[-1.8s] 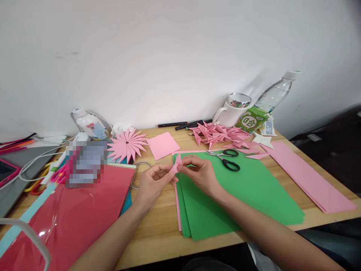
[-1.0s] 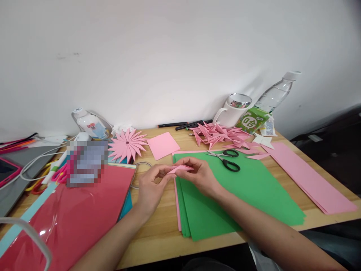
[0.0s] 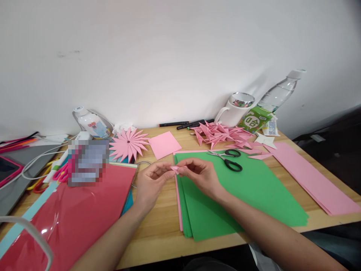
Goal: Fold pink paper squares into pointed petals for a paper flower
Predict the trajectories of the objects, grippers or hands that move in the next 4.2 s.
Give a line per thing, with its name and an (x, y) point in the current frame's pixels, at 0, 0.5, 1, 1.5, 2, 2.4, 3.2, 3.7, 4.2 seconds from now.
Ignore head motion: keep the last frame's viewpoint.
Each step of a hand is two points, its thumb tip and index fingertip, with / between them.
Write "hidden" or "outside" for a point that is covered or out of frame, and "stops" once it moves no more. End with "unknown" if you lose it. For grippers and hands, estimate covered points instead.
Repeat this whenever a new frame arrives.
folded pink paper petal: (175, 170) (176, 171) (179, 177) (180, 177) (179, 177) (177, 174) (178, 174) (179, 176) (179, 181)
left hand: (176, 171)/(172, 167) (175, 173)/(175, 172) (176, 172)/(176, 172) (176, 175)/(179, 177) (177, 175)/(177, 174) (175, 173)/(175, 170) (176, 177)/(176, 174) (177, 177)/(177, 175) (178, 175)/(174, 169)
right hand: (178, 171)/(178, 168) (178, 174)/(177, 169) (178, 172)/(174, 169) (180, 176)/(178, 172) (179, 174)/(179, 172) (179, 175)/(179, 172) (179, 176)/(179, 176) stops

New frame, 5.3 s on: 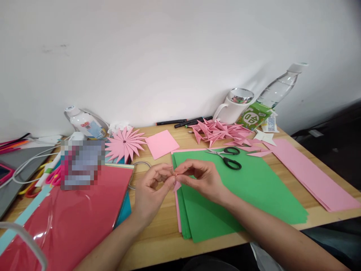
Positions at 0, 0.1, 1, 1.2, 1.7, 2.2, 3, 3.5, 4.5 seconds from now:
folded pink paper petal: (177, 182) (178, 183) (175, 173) (173, 175) (179, 171) (175, 170) (172, 175) (167, 179) (176, 174)
left hand: (176, 177)/(172, 168) (177, 178)/(173, 169) (172, 174)/(169, 173) (174, 176)/(172, 174) (177, 175)/(174, 175) (173, 172)/(177, 169) (172, 176)/(175, 178) (174, 178)/(173, 186) (180, 176)/(179, 180)
right hand: (176, 179)/(177, 175) (177, 178)/(180, 174) (175, 176)/(176, 177) (176, 175)/(177, 179) (176, 175)/(177, 172) (177, 175)/(178, 170) (178, 178)/(177, 178) (175, 180)/(179, 182) (175, 175)/(176, 171)

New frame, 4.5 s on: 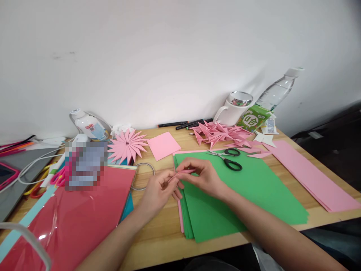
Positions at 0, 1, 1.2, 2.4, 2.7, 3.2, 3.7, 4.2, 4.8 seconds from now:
folded pink paper petal: (178, 175) (178, 170) (177, 167) hidden hidden hidden hidden hidden hidden
pink paper square: (164, 145) (164, 145) (164, 145) (164, 145) (164, 145) (162, 145) (163, 146) (165, 164) (170, 163)
left hand: (182, 176)/(182, 180) (178, 174)/(181, 177) (177, 172)/(177, 175) (165, 168)/(163, 161) (168, 172)/(164, 162) (167, 169)/(162, 160) (172, 169)/(167, 160) (171, 167)/(165, 154) (169, 166)/(164, 158)
right hand: (177, 175)/(178, 172) (183, 167)/(183, 166) (181, 164)/(181, 166) (185, 163)/(175, 160) (186, 163)/(173, 158) (171, 162)/(169, 162) (172, 155)/(171, 156) (171, 175)/(170, 169) (176, 168)/(177, 153)

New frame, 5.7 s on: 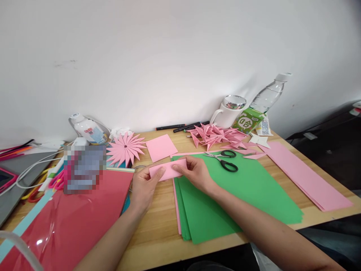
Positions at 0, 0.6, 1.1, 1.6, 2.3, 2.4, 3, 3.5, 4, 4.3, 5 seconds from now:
pink paper square: (168, 169) (169, 170) (169, 170) (175, 182) (174, 180) (174, 181) (173, 186) (173, 187) (173, 180) stops
left hand: (166, 169)/(165, 166) (166, 170)/(165, 166) (167, 170)/(165, 167) (176, 179)/(175, 182) (175, 178)/(173, 179) (176, 179)/(174, 179) (175, 177)/(175, 182) (176, 179)/(175, 181) (171, 173)/(167, 182) stops

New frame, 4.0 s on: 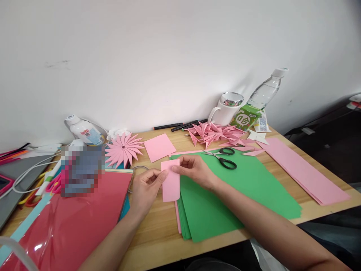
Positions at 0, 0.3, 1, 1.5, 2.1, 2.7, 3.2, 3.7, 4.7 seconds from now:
pink paper square: (171, 180) (171, 182) (171, 182) (171, 182) (170, 182) (171, 189) (171, 190) (172, 189) (169, 186)
left hand: (169, 173)/(165, 182) (170, 173)/(167, 183) (169, 173)/(167, 180) (170, 173)/(167, 179) (167, 173)/(168, 177) (164, 172)/(165, 174) (164, 172)/(165, 174) (164, 172)/(165, 173) (161, 169)/(160, 174)

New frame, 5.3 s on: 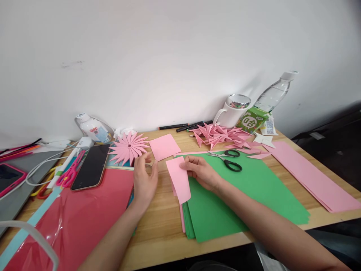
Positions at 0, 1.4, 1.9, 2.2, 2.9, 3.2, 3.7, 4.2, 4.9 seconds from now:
left hand: (155, 162)/(153, 154) (173, 171)/(170, 175) (170, 169)/(165, 183) (168, 169)/(164, 182) (167, 167)/(166, 176) stops
right hand: (180, 165)/(188, 169) (178, 167)/(186, 171) (175, 171)/(181, 174) (173, 171)/(181, 176) (173, 183)/(179, 179) (174, 186)/(179, 179) (174, 189)/(178, 180) stops

